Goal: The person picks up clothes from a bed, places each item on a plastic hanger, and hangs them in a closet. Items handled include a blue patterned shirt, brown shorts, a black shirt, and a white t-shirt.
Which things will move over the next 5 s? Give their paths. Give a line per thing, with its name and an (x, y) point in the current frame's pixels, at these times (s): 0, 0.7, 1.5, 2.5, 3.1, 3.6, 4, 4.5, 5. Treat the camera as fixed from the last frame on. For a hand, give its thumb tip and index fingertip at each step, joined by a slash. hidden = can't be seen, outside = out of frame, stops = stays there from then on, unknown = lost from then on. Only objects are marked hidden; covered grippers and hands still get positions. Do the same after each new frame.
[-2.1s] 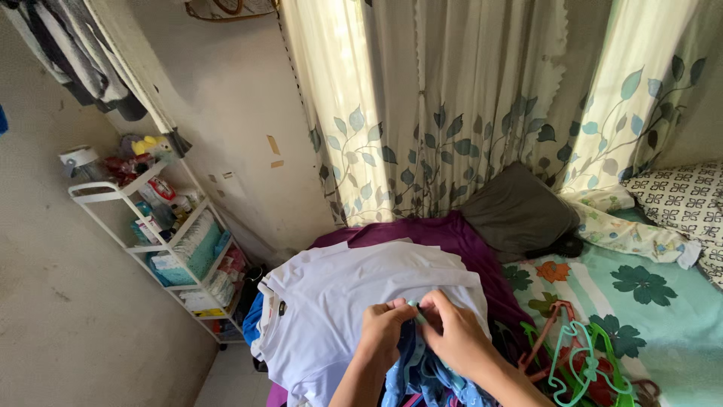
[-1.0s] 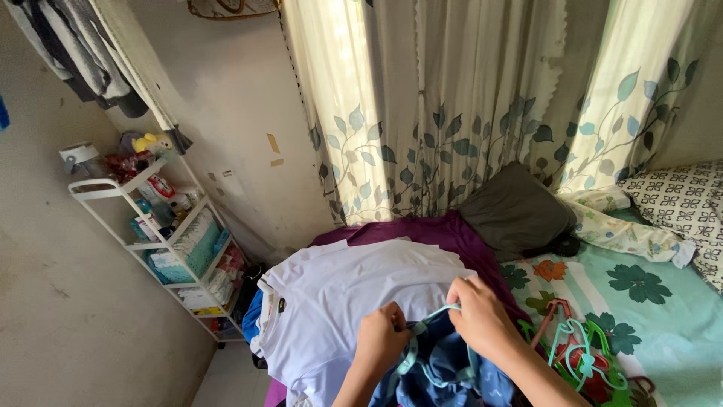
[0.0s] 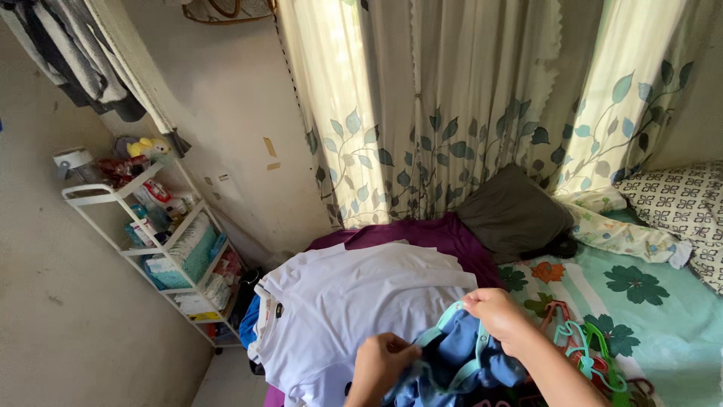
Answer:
blue patterned baby onesie: (454, 360) (426, 372) (421, 374) (439, 368) (449, 361) (445, 340) (441, 332) (444, 344) (445, 353)
left hand: (417, 349)/(406, 349) (413, 325)/(408, 328) (410, 324)/(411, 331) (413, 319)/(411, 323) (413, 312)/(409, 322) (390, 303)/(385, 296) (389, 285)/(389, 283) (427, 327)/(416, 315) (436, 354)/(432, 346)
right hand: (462, 300)/(459, 306) (426, 316)/(436, 296) (420, 326)/(427, 287) (440, 328)/(439, 312) (491, 307)/(484, 291) (476, 300)/(476, 293) (472, 277)/(476, 290) (457, 295)/(461, 295) (442, 307)/(442, 305)

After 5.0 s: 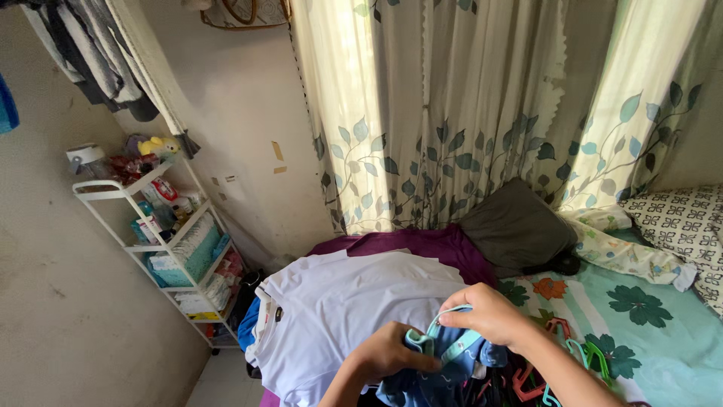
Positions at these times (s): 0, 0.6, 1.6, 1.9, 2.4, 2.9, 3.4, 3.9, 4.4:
blue patterned baby onesie: (443, 367) (431, 362) (434, 352) (431, 326) (456, 333) (453, 317) (432, 322) (456, 343) (439, 340)
left hand: (434, 368)/(431, 360) (418, 320)/(424, 322) (427, 312)/(418, 303) (407, 264)/(417, 269) (449, 362)/(420, 331) (374, 282)/(380, 285) (392, 249)/(413, 260) (412, 299)/(400, 303) (426, 303)/(429, 300)
right hand: (442, 320)/(442, 318) (441, 323)/(436, 312) (463, 359)/(460, 312) (450, 378)/(454, 368) (455, 267)/(444, 271) (502, 268)/(505, 278) (444, 298)/(433, 296) (446, 297)/(460, 285) (460, 267)/(477, 258)

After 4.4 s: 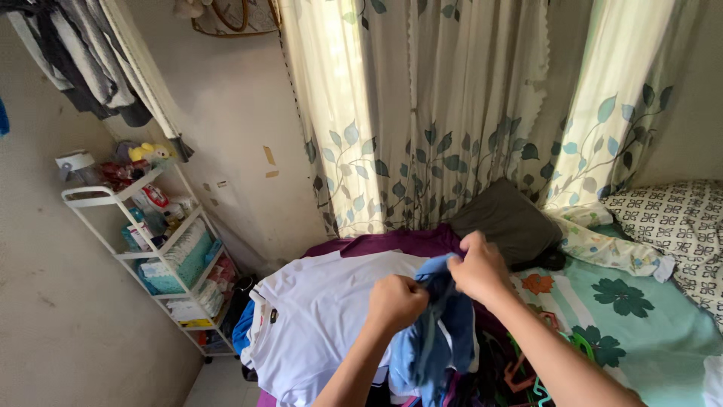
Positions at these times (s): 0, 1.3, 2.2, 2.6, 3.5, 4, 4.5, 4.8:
blue patterned baby onesie: (432, 328) (432, 339) (469, 340) (503, 338) (523, 332) (504, 330) (451, 296) (432, 278)
teal plastic hanger with bow: (544, 387) (544, 387) (544, 387) (544, 387) (569, 375) (598, 346) (525, 269) (463, 251)
left hand: (419, 293)/(421, 290) (399, 270)/(389, 265) (457, 310)/(459, 308) (488, 331)/(499, 317) (511, 328)/(521, 316) (487, 317)/(499, 306) (427, 282)/(440, 263) (421, 255)/(434, 236)
right hand: (449, 257)/(466, 248) (427, 289)/(421, 261) (538, 336)/(537, 342) (578, 386)/(583, 391) outside (591, 378)/(600, 384) (549, 287)/(549, 292) (486, 261)/(487, 263)

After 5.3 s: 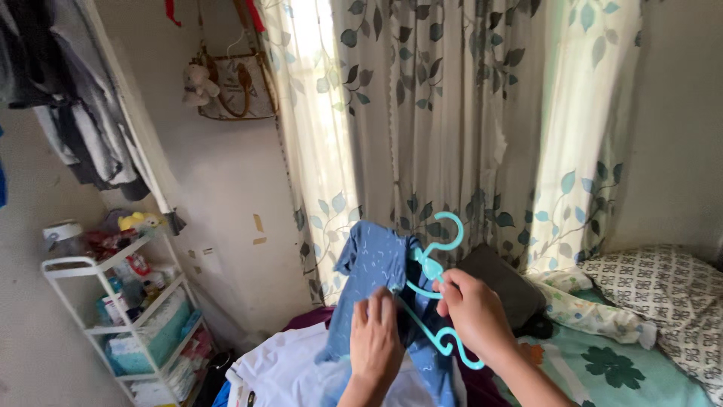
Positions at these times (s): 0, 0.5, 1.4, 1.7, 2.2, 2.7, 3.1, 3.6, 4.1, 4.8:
blue patterned baby onesie: (378, 300) (426, 292) (433, 330) (426, 333) (364, 344) outside outside hidden hidden hidden
teal plastic hanger with bow: (432, 277) (434, 257) (439, 262) (425, 250) (330, 249) (172, 276) outside hidden hidden hidden
left hand: (394, 320)/(396, 295) (468, 353)/(461, 354) (359, 274)/(347, 264) (317, 267)/(317, 271) (357, 316)/(353, 319) (60, 314)/outside outside unknown
right hand: (444, 283)/(439, 290) (436, 263)/(430, 264) (459, 264)/(461, 258) (455, 249)/(456, 243) (364, 245)/(367, 240) (240, 257)/(244, 249) outside unknown

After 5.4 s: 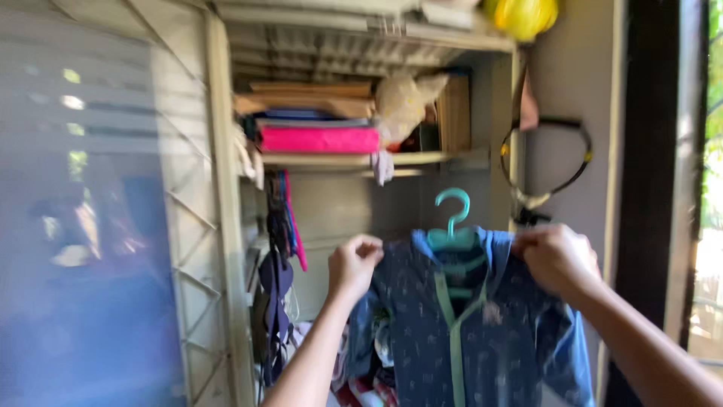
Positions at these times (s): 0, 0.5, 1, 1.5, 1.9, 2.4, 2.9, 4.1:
blue patterned baby onesie: (463, 328) (428, 241) (434, 232) (440, 233) (434, 238) (429, 244) (425, 228) (427, 234)
teal plastic hanger with bow: (452, 242) (429, 194) (431, 187) (435, 192) stops
left hand: (380, 252)/(377, 245) (384, 203)/(382, 199) (399, 203)/(399, 199) (418, 214)/(414, 205) (425, 214)/(412, 198) (422, 289)/(425, 284) (410, 223)/(400, 213) (533, 284)/(537, 290)
right hand: (517, 245)/(515, 244) (472, 200)/(476, 197) (462, 183)/(465, 182) (462, 189)/(467, 189) (461, 195)/(467, 197) (450, 280)/(455, 281) (452, 224)/(457, 229) (525, 315)/(549, 288)

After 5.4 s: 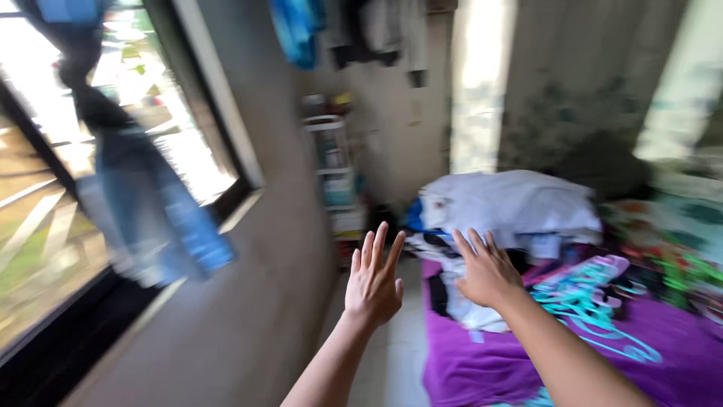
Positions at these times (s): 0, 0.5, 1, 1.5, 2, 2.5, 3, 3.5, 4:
brown shorts with gray waistband: (469, 300) (469, 300) (469, 300) (481, 294) (485, 301) (487, 287) (502, 230) (521, 209) (513, 199)
left hand: (399, 284)/(399, 233) (486, 253)/(492, 214) (483, 240)/(478, 214) (474, 283)/(467, 276) (485, 302)/(483, 304) (485, 259)/(488, 251) (483, 206)/(484, 203) (492, 180)/(498, 171) (486, 185)/(484, 178)
right hand: (457, 282)/(456, 229) (549, 266)/(561, 224) (523, 250)/(532, 221) (499, 267)/(501, 245) (499, 293)/(501, 297) (499, 261)/(496, 258) (537, 203)/(516, 185) (560, 197)/(553, 188) (549, 197)/(540, 184)

